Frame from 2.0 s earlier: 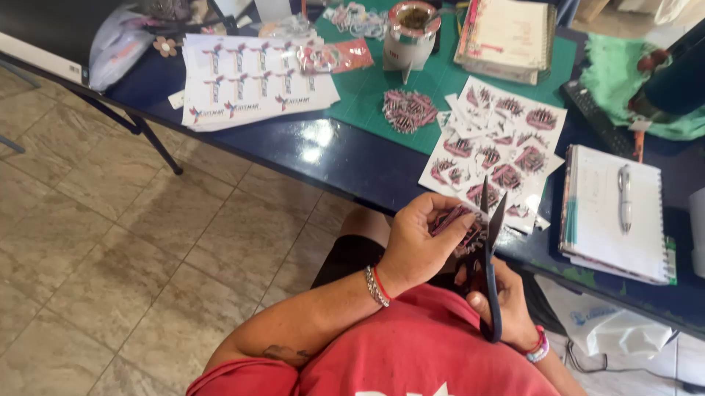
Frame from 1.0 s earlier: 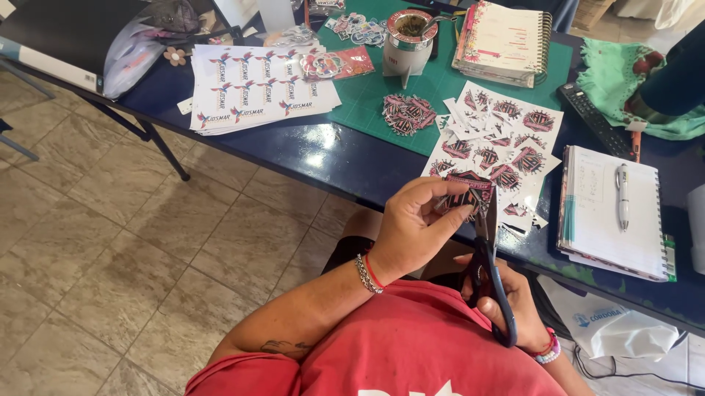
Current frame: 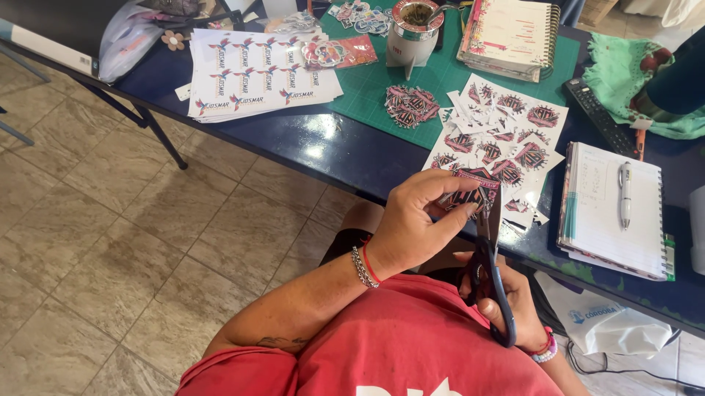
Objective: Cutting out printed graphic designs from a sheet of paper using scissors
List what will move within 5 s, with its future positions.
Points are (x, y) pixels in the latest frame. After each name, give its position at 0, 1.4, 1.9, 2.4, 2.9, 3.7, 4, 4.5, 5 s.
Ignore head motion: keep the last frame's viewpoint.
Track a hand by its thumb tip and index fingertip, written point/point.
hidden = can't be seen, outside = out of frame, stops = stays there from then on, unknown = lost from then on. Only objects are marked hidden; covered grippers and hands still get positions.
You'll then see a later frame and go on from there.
dark blue-handled scissors: (487, 253) (496, 254) (509, 248) (510, 249) (508, 249) (507, 253) (512, 255) (516, 257) (518, 256)
pink and black logo cutout: (471, 194) (487, 206) (489, 212) (497, 217) (493, 208) (491, 213) (496, 217) (507, 226) (505, 225)
left hand: (472, 204)/(478, 186) (486, 209)/(489, 197) (494, 221)/(483, 190) (501, 225)/(480, 198) (490, 216)/(476, 187) (491, 217)/(484, 191) (496, 221)/(482, 198) (506, 232)/(482, 210) (503, 228)/(483, 206)
right hand: (484, 302)/(459, 269) (492, 305)/(463, 259) (498, 300)/(471, 258) (498, 297)/(479, 265) (496, 298)/(474, 255) (498, 301)/(470, 250) (501, 300)/(478, 254) (496, 296)/(489, 277) (501, 296)/(487, 276)

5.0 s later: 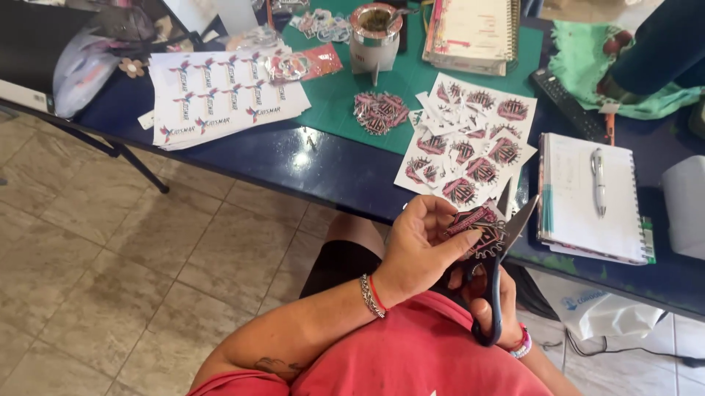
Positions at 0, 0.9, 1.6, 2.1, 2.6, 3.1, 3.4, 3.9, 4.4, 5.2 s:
dark blue-handled scissors: (495, 261) (486, 257) (478, 258) (471, 259) (475, 262) (472, 263) (479, 263) (486, 265) stops
pink and black logo cutout: (477, 232) (468, 216) (463, 203) (463, 201) (467, 209) (467, 211) (470, 216) (475, 225) (474, 226) (471, 239)
left hand: (475, 236)/(453, 214) (459, 212)/(460, 203) (457, 212)/(451, 193) (451, 203)/(449, 189) (458, 213)/(457, 197) (460, 212)/(464, 197) (460, 221)/(463, 206) (468, 231)/(462, 219) (468, 229)/(466, 214) (476, 236)/(475, 215)
right hand: (480, 305)/(468, 282) (476, 308)/(456, 266) (472, 312)/(450, 272) (467, 315)/(447, 284) (472, 318)/(446, 273) (470, 319)/(444, 275) (479, 322)/(442, 266) (482, 321)/(448, 267) (481, 318)/(451, 266) (483, 322)/(451, 280)

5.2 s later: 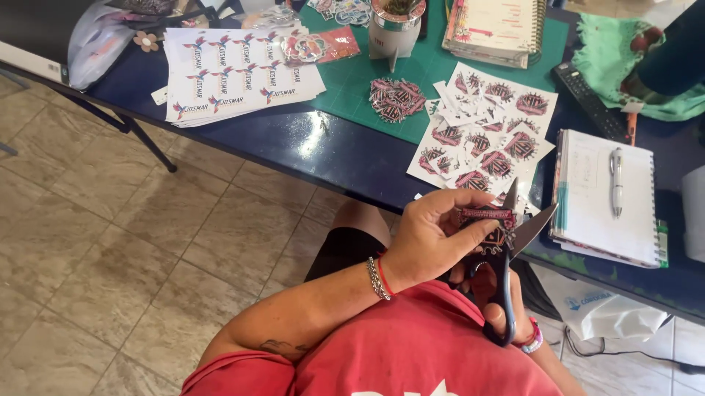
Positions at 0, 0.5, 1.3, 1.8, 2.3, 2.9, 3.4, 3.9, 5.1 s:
left hand: (492, 226)/(492, 205) (497, 230)/(485, 212) (490, 224)/(480, 203) (485, 216)/(480, 201) (477, 206)/(472, 190) (479, 220)/(472, 206) (487, 230)/(470, 220) (481, 213)/(467, 202) (483, 216)/(470, 217)
right hand: (494, 312)/(461, 270) (492, 305)/(470, 270) (490, 302)/(469, 259) (490, 305)/(464, 258) (484, 308)/(461, 261) (490, 307)/(465, 257) (494, 303)/(468, 260) (492, 305)/(466, 258) (492, 302)/(465, 254)

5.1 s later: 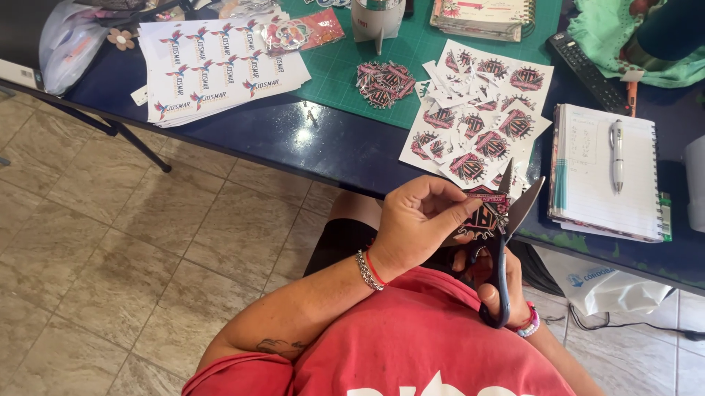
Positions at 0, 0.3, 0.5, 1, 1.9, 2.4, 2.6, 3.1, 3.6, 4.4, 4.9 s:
dark blue-handled scissors: (499, 239) (501, 239) (499, 240) (508, 238) (491, 240) (491, 240) (492, 239) (496, 237) (501, 236) (485, 236) (482, 242)
pink and black logo cutout: (483, 215) (485, 215) (482, 211) (493, 218) (470, 205) (471, 208) (472, 209) (477, 212) (484, 216) (460, 188) (453, 197)
left hand: (475, 204)/(463, 206) (475, 207)/(461, 204) (474, 205)/(466, 186) (484, 217)/(473, 199) (472, 206)/(473, 178) (474, 210)/(476, 185) (475, 211)/(475, 187) (480, 215)/(474, 190) (489, 224)/(478, 204) (462, 200)/(466, 188) (462, 212)/(464, 162)
right hand: (489, 292)/(461, 243) (490, 292)/(464, 244) (489, 295)/(462, 245) (492, 290)/(471, 251) (482, 295)/(458, 250) (484, 297)/(457, 244) (483, 295)/(458, 247) (481, 290)/(463, 250) (482, 287)/(468, 263) (486, 298)/(445, 244) (490, 304)/(454, 271)

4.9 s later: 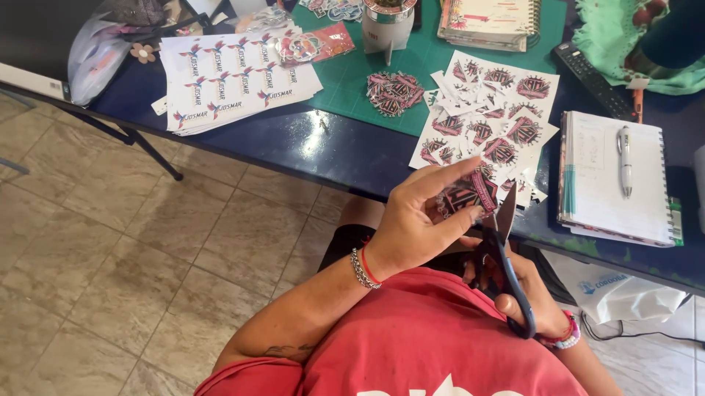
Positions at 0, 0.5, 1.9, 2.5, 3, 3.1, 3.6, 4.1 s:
dark blue-handled scissors: (495, 242) (494, 243) (496, 243) (494, 246) (497, 242) (499, 241) (511, 236) (512, 237)
pink and black logo cutout: (466, 197) (474, 195) (476, 196) (477, 199) (477, 198) (479, 199) (488, 210) (493, 211)
left hand: (474, 211)/(477, 162) (477, 210)/(475, 172) (480, 210)/(484, 171) (480, 208)/(481, 178) (482, 209)/(479, 182) (483, 213)/(476, 181) (494, 214)/(482, 189) (501, 215)/(488, 197)
right hand: (504, 302)/(466, 272) (505, 303)/(462, 245) (502, 303)/(469, 253) (502, 303)/(462, 247) (502, 298)/(462, 247) (503, 298)/(462, 246) (505, 292)/(475, 259) (496, 289)/(482, 266)

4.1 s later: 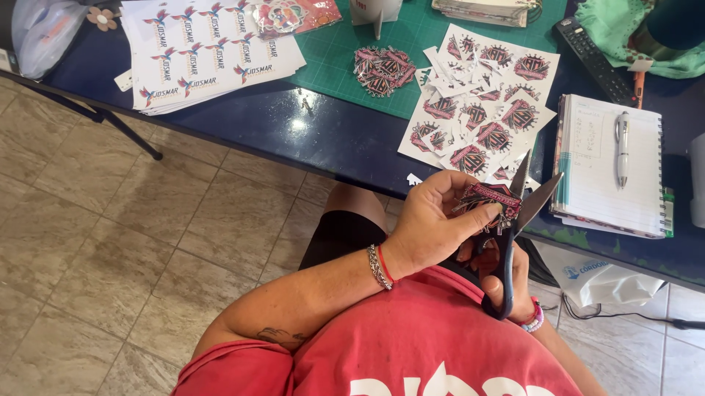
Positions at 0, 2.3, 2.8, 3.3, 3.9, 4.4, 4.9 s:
dark blue-handled scissors: (507, 231) hidden hidden (556, 190) (566, 186) (565, 190) (605, 168)
paper strip with three pink logos: (493, 137) (493, 137) (493, 137) (493, 137) (493, 137) (497, 105) (522, 159)

